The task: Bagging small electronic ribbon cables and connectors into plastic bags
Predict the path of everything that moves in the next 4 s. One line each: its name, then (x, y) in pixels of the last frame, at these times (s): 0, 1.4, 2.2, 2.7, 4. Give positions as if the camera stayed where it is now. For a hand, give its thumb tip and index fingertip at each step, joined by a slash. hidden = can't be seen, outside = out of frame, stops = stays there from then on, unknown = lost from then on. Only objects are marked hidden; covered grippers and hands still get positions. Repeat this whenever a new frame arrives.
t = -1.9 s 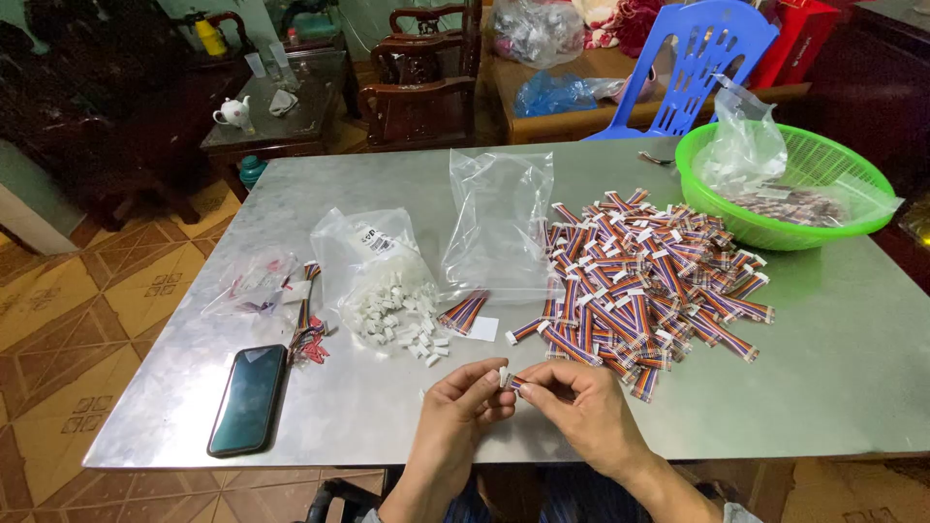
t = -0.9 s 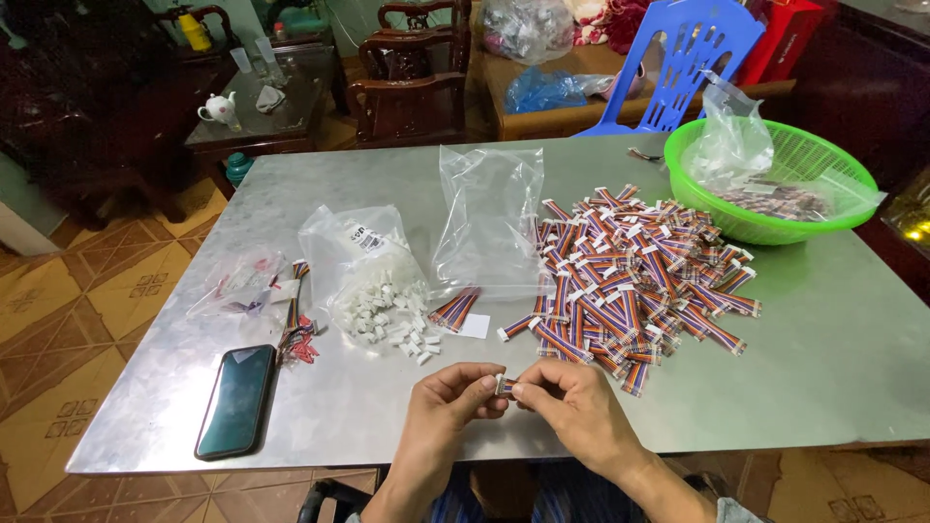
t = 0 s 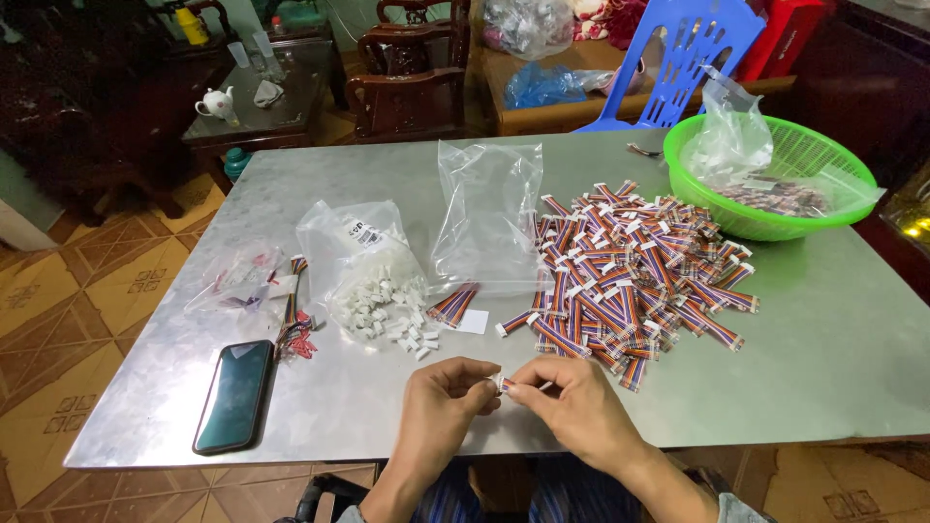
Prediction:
striped ribbon cable: (517, 385) (512, 384) (515, 401) (523, 421) hidden
left hand: (494, 383)/(500, 373) (496, 369)/(505, 389) (501, 378)/(501, 397) (491, 375)/(493, 395) (450, 309)/(459, 308)
right hand: (509, 387)/(510, 400) (508, 386)/(511, 406) (507, 382)/(513, 399) (497, 389)/(496, 408) (523, 386)/(519, 369)

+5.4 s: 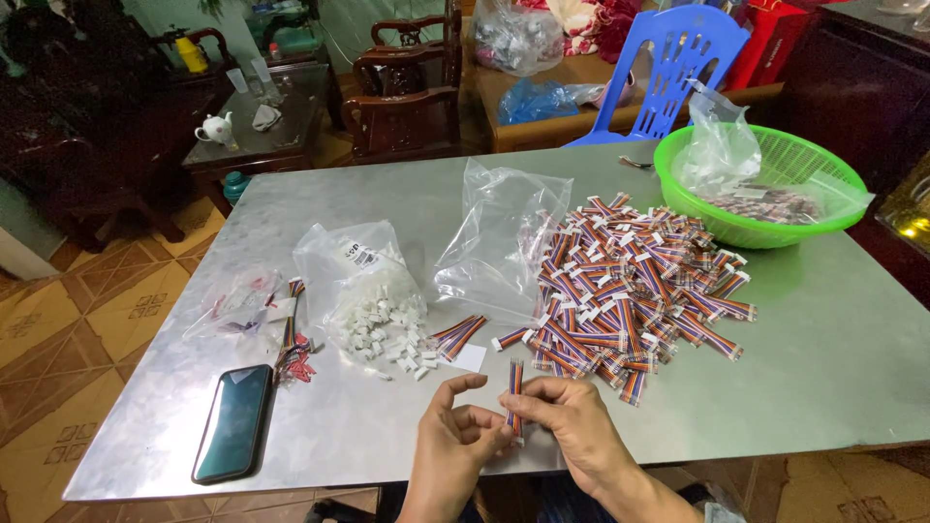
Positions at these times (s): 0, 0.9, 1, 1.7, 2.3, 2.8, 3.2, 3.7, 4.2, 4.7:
striped ribbon cable: (516, 401) (520, 465) (523, 468) (519, 397) (514, 396) (513, 399) stops
small white connector: hidden hidden hidden hidden (477, 392) (493, 392) (496, 396) (500, 405) stops
left hand: (512, 429)/(485, 384) (505, 420)/(503, 425) (500, 420)/(497, 431) (429, 378)/(415, 374) (483, 394)/(482, 388) (488, 389)/(499, 378) (490, 393)/(501, 383) (493, 402)/(503, 391) (492, 412)/(509, 393) (493, 411)/(507, 401)
right hand: (502, 400)/(509, 414) (499, 443)/(516, 456) (498, 443)/(520, 459) (517, 400)/(515, 409) (511, 397)/(517, 411) (513, 402)/(507, 405) (514, 404)/(508, 409) (513, 408)/(517, 427) (516, 412)/(516, 424) (511, 410)/(513, 420)

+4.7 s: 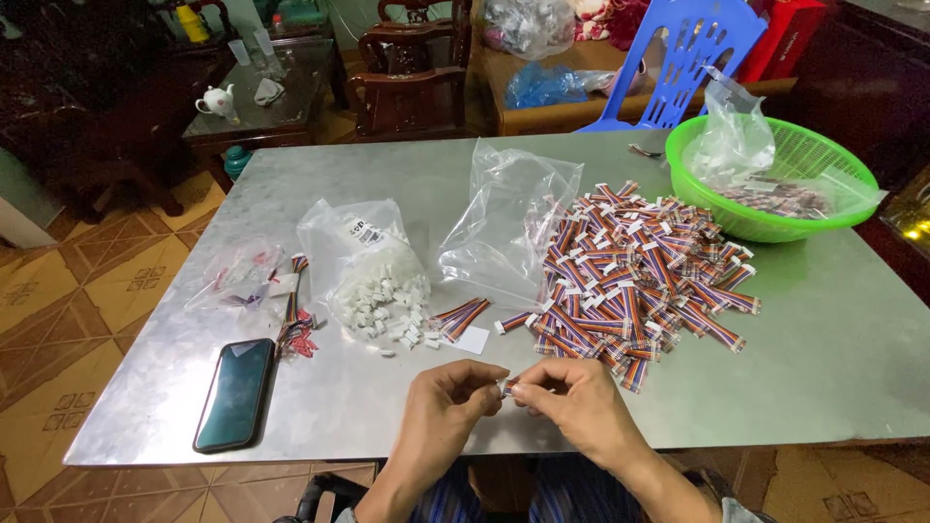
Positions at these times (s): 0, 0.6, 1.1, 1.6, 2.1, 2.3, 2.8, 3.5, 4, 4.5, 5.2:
striped ribbon cable: (517, 385) (520, 387) (515, 384) (511, 388) (510, 402) (522, 415) (510, 396) hidden hidden hidden hidden
striped ribbon cable: hidden hidden hidden hidden hidden hidden hidden (474, 314) (499, 336) (518, 376) (516, 432)
left hand: (498, 390)/(511, 381) (495, 387)/(508, 375) (497, 385)/(506, 373) (493, 375)/(500, 384) (500, 376)/(500, 397) (500, 381)/(497, 404) (497, 375)/(497, 397) (449, 337)/(457, 322) (495, 365)/(486, 335) (517, 408)/(497, 358) (508, 395)/(503, 395)
right hand: (515, 390)/(516, 399) (508, 395)/(516, 408) (507, 389)/(505, 394) (508, 390)/(509, 405) (507, 388)/(506, 402) (509, 393)/(511, 407) (501, 395)/(504, 408) (531, 373)/(532, 347) (524, 357)/(524, 351) (505, 385)/(514, 399) (494, 409)/(514, 428)

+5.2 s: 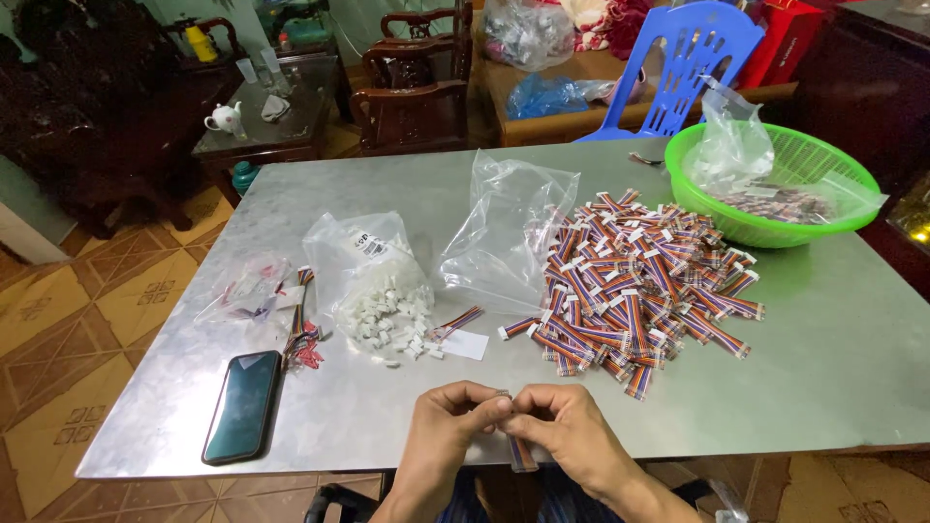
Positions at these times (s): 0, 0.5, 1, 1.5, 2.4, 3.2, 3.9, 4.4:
striped ribbon cable: (519, 442) (506, 400) (522, 384) (520, 384) (523, 388) stops
small white connector: hidden hidden (386, 365) (423, 371) (504, 384) (505, 394) stops
left hand: (510, 404)/(506, 405) (500, 391)/(491, 405) (399, 370)/(397, 358) (462, 383)/(463, 371) (498, 383)/(507, 369) (502, 396)/(512, 383) stops
right hand: (497, 419)/(517, 437) (500, 406)/(501, 417) (523, 390)/(517, 397) (518, 388)/(524, 402) (519, 393)/(516, 405) (518, 398)/(522, 408) stops

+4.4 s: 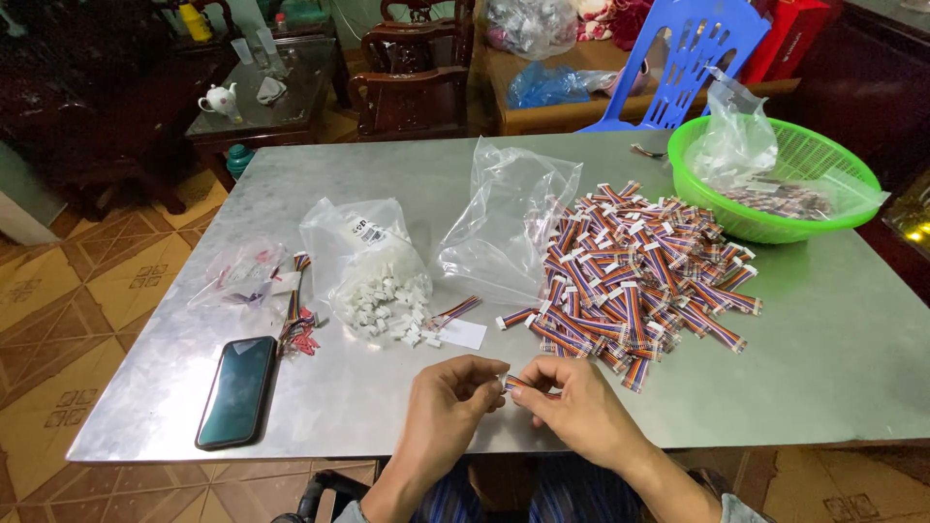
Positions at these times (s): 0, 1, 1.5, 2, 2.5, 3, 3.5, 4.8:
striped ribbon cable: (519, 384) (510, 385) (502, 391) (501, 392) (519, 375) hidden hidden hidden
small white connector: (503, 382) (499, 382) (503, 376) (507, 369) (510, 363) hidden hidden hidden
striped ribbon cable: (458, 309) (458, 309) (458, 309) (458, 309) (458, 309) (468, 308) (501, 304) (523, 368)
left hand: (498, 384)/(510, 372) (496, 375)/(502, 377) (494, 378)/(496, 395) (493, 378)/(492, 397) (502, 370)/(503, 374) (444, 317)/(451, 313) (471, 317)/(484, 289) (513, 401)/(511, 414)
right hand: (513, 391)/(516, 403) (510, 388)/(506, 399) (505, 387)/(512, 405) (499, 392)/(502, 404) (513, 378)/(513, 391) (515, 394)/(514, 379) (513, 349)/(515, 322) (505, 385)/(506, 389)

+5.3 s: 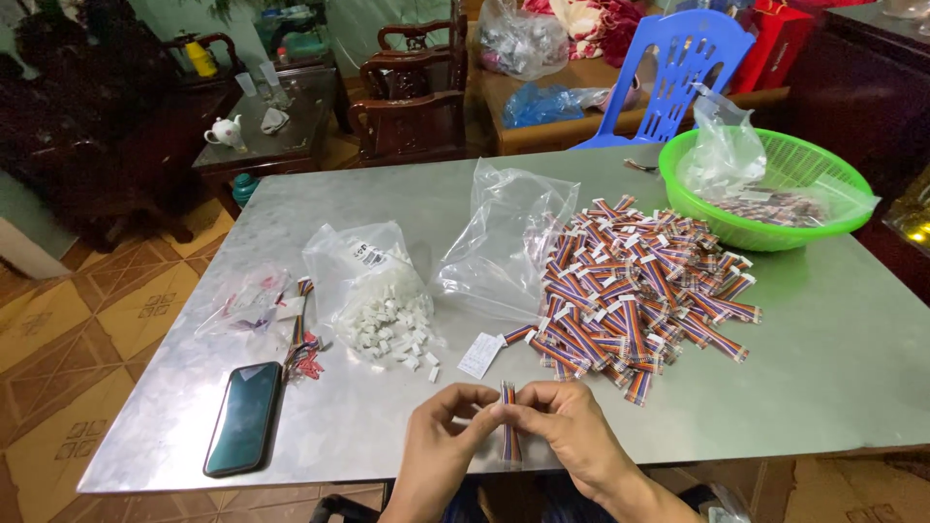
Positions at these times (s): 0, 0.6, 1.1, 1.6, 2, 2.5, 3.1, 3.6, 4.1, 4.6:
striped ribbon cable: (510, 424) (510, 446) (501, 410) (515, 390) (515, 389) (512, 396) stops
small white connector: hidden hidden hidden (430, 374) (456, 380) (493, 388) (496, 392) (497, 395) stops
left hand: (502, 407)/(498, 407) (507, 408)/(499, 415) (495, 400)/(489, 412) (447, 381)/(428, 372) (466, 395)/(468, 385) (488, 389)/(494, 379) (491, 391)/(499, 383) (495, 392)/(501, 388) (498, 405)/(505, 393) (496, 402)/(502, 394)
right hand: (493, 407)/(517, 433) (495, 422)/(508, 437) (493, 416)/(500, 429) (516, 394)/(518, 405) (517, 392)/(523, 405) (513, 401)/(510, 410) (513, 400)/(515, 413) (513, 399)/(515, 413) (517, 407)/(521, 421) (513, 406)/(511, 418)

